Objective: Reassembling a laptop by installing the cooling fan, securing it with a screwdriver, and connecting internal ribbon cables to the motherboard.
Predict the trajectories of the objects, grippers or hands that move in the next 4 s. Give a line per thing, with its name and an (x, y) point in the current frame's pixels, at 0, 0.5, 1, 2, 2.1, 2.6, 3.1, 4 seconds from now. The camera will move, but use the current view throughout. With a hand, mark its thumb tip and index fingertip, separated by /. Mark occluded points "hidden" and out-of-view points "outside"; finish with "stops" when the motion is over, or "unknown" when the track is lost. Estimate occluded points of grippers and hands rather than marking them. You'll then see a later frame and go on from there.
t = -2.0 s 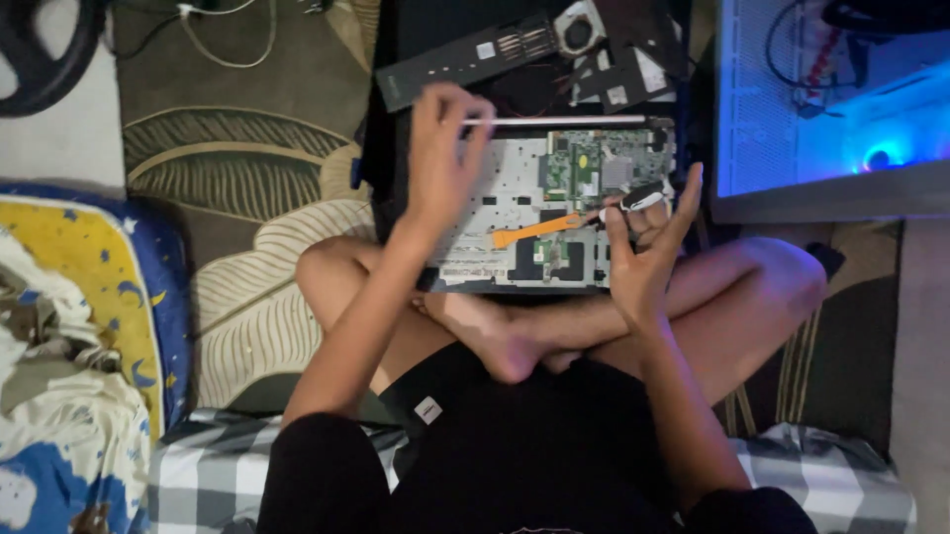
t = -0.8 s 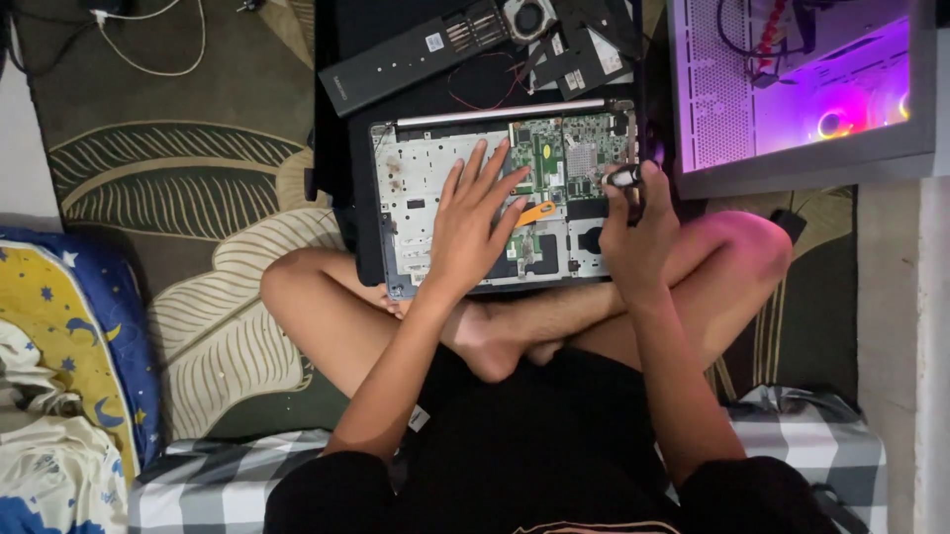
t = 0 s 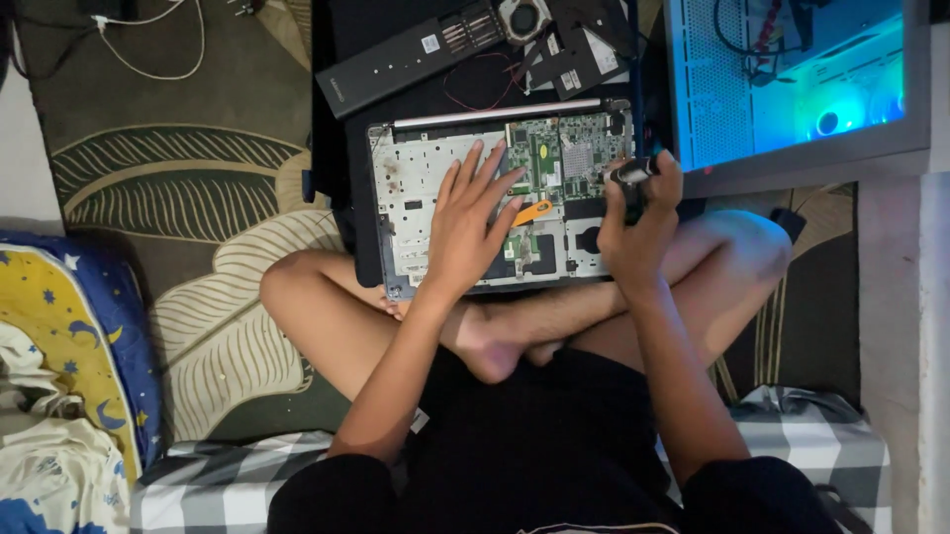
black and white screwdriver: (631, 172) (633, 172) (633, 173) (637, 174) (635, 175) (675, 162) (655, 179) (601, 200)
left hand: (521, 198)/(524, 169) (521, 197)/(524, 170) (521, 197)/(524, 170) (519, 198)/(523, 171) (520, 198)/(522, 173) (518, 197)/(525, 172) (553, 225)/(550, 204) (345, 86)/(342, 79)
right hand: (609, 181)/(671, 149) (605, 181)/(671, 150) (604, 185)/(674, 156) (604, 183)/(675, 158) (606, 186)/(669, 159) (636, 175)/(730, 148) (620, 194)/(727, 158) (583, 226)/(627, 171)

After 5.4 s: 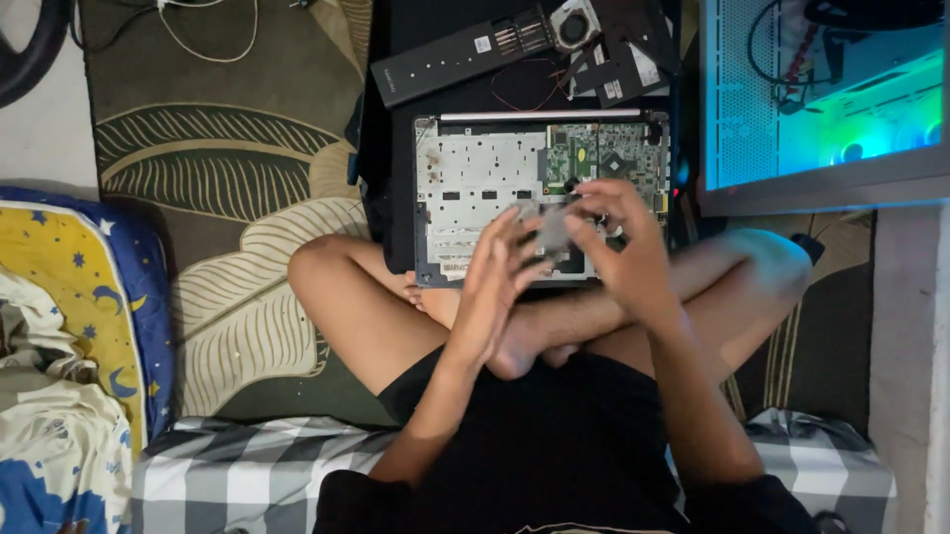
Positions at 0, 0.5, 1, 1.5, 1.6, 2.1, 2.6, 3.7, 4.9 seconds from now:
small orange brush: hidden (523, 236) (521, 233) (559, 284) (563, 285) (554, 299) (570, 272) (575, 262) (579, 272)
gray metal heatsink plate: (552, 230) (469, 272) (432, 258) (504, 267) (515, 261) (521, 258) (515, 253) (512, 247) (512, 239)
left hand: (499, 242)/(520, 210) (443, 251)/(478, 245) (400, 239)/(440, 219) (473, 223)/(522, 221) (491, 228)/(535, 226) (503, 228)/(555, 216) (492, 229)/(538, 213) (472, 222)/(510, 217) (486, 208)/(531, 181)
right hand: (564, 219)/(576, 193) (541, 232)/(545, 224) (531, 232)/(543, 223) (546, 285)/(567, 251) (555, 286)/(578, 247) (543, 291)/(536, 294) (563, 257)/(557, 255) (575, 251)/(565, 251) (540, 251)/(535, 251)

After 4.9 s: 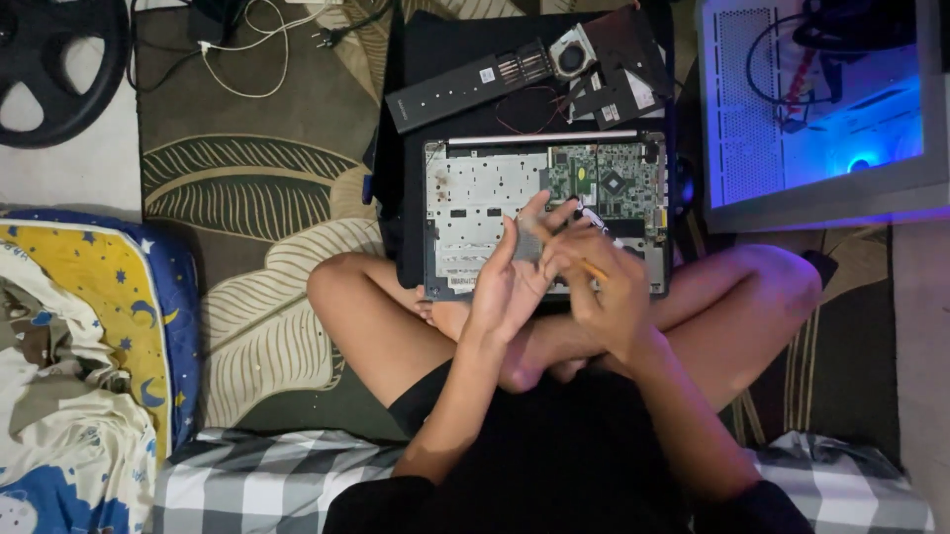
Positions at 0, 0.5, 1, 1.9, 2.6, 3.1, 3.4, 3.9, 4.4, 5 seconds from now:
small orange brush: (588, 267) (569, 269) (590, 236) (563, 263) (587, 255) (570, 262) (580, 269) (564, 270) (568, 261) (563, 278)
left hand: (503, 216)/(545, 192) (498, 216)/(548, 193) (510, 226)/(560, 221) (491, 208)/(550, 195) (508, 227)/(531, 241) (511, 234)/(543, 208) (488, 228)/(533, 214) (504, 224)/(540, 205) (509, 220)/(549, 204) (491, 218)/(567, 217)
right hand: (553, 252)/(548, 252) (550, 264)/(552, 275) (586, 231)/(577, 231) (560, 258)/(548, 262) (554, 261)/(556, 249) (545, 263)/(562, 264) (577, 262)/(555, 260) (557, 264)/(553, 281) (559, 253)/(547, 256) (551, 270)/(546, 275)

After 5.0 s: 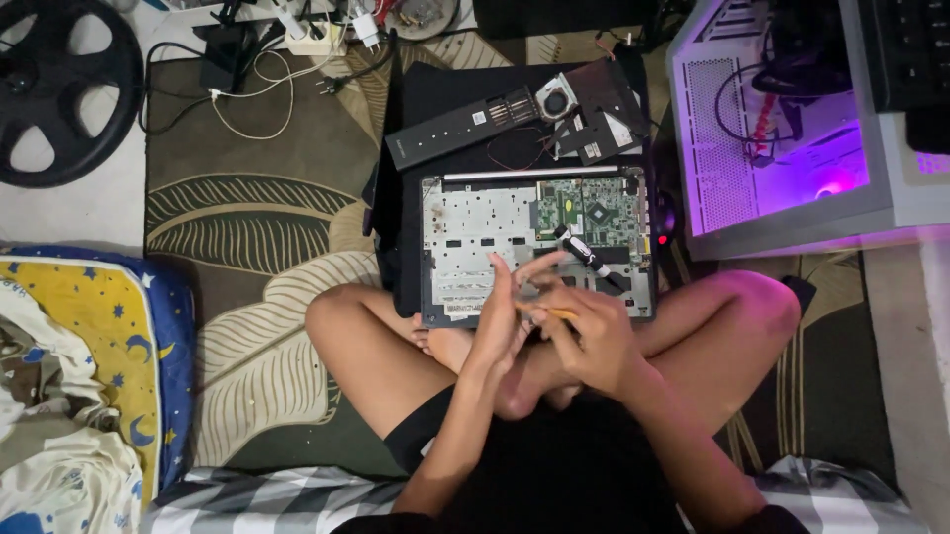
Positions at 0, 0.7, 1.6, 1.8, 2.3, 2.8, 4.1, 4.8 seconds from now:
small orange brush: (554, 311) (572, 340) (559, 305) (547, 317) (551, 309) (573, 270) (538, 273) (538, 282)
gray metal heatsink plate: (525, 297) (523, 298) (522, 307) (522, 304) (515, 294) (484, 175) (554, 113) (554, 113)
left hand: (485, 258)/(556, 256) (495, 255)/(539, 266) (482, 261)/(555, 267) (480, 252)/(568, 257) (474, 247)/(549, 244) (476, 147)/(483, 111) (523, 194)/(529, 192) (529, 270)/(530, 242)
right hand: (542, 304)/(538, 309) (553, 316)/(552, 333) (539, 301)/(542, 301) (542, 317)/(548, 328) (545, 308)/(540, 316) (574, 282)/(573, 261) (529, 299)/(529, 269) (592, 276)/(603, 261)

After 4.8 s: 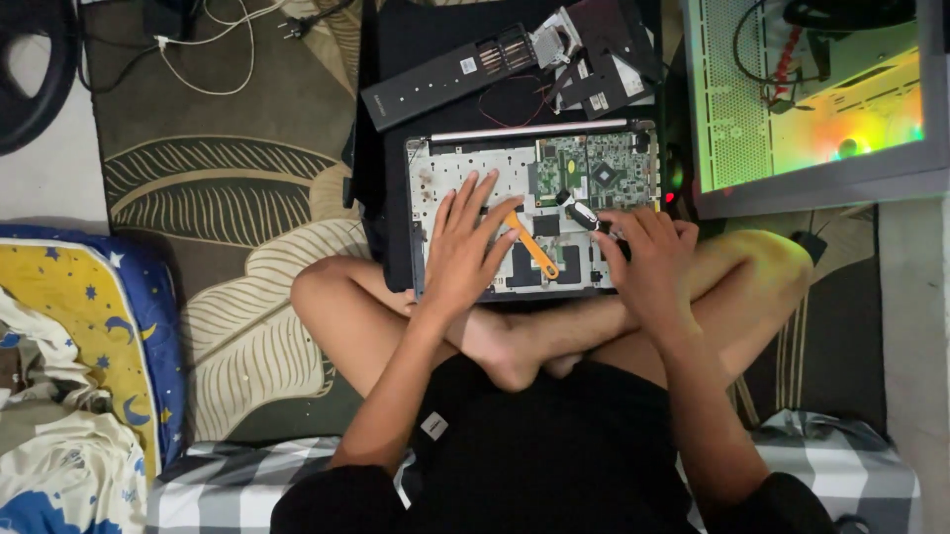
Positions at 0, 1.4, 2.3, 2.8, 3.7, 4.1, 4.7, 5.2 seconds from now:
black and white screwdriver: (585, 217) (571, 239) stops
small orange brush: (530, 245) (630, 168) (606, 156) (609, 154) (565, 167) (542, 188) (565, 192) (621, 166)
left hand: (520, 232)/(520, 200) (619, 375)/(626, 350) (607, 346)/(610, 326) (612, 339)/(608, 336) (532, 323)/(520, 328) (531, 319)/(517, 336) (609, 374)/(612, 364) (658, 377)/(647, 378)
right hand: (588, 235)/(601, 218) (633, 175)/(633, 184) (604, 158)/(606, 164) (610, 155)/(608, 158) (568, 166)/(566, 167) (544, 187)/(542, 192) (568, 186)/(562, 188) (627, 159)/(614, 169)

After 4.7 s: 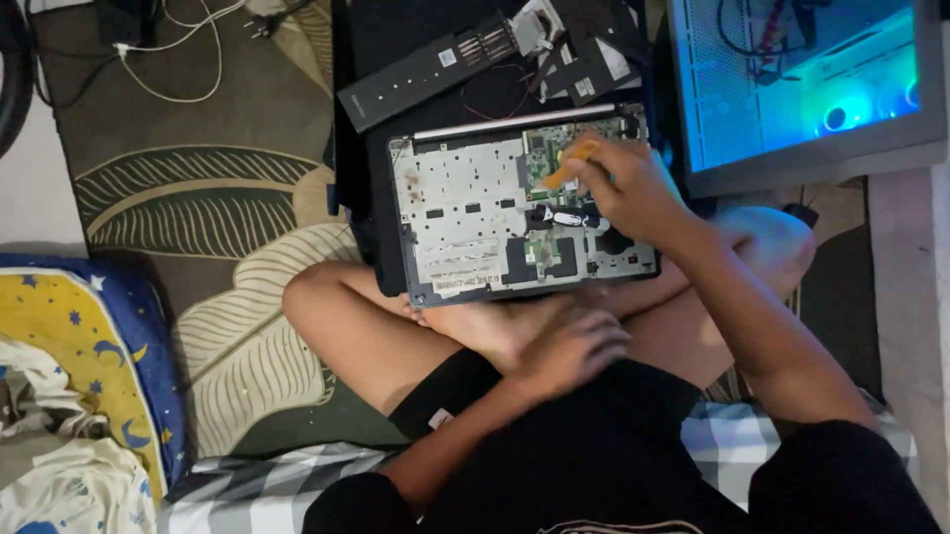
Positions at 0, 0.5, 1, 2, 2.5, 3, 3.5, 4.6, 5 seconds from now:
black and white screwdriver: (566, 218) (566, 218) (566, 218) (665, 215) (621, 206) (502, 206) (497, 215) (524, 189) (527, 186)
small orange brush: (568, 168) (625, 136) (619, 151) (702, 113) (706, 204) (572, 195) (552, 161) (525, 214) (525, 214)
left hand: (621, 351)/(623, 340) (669, 350)/(658, 351) (689, 392)/(675, 375) (597, 244)/(595, 211) (560, 224)/(560, 204) (456, 224)/(469, 213) (452, 224)/(469, 215) (466, 218)/(474, 210) (467, 219)/(477, 209)
right hand: (571, 161)/(564, 164) (632, 128)/(618, 140) (619, 147)/(614, 158) (715, 116)/(703, 119) (719, 205)/(712, 221) (575, 196)/(569, 203) (556, 164)/(541, 170) (546, 261)/(564, 215) (641, 223)/(647, 217)

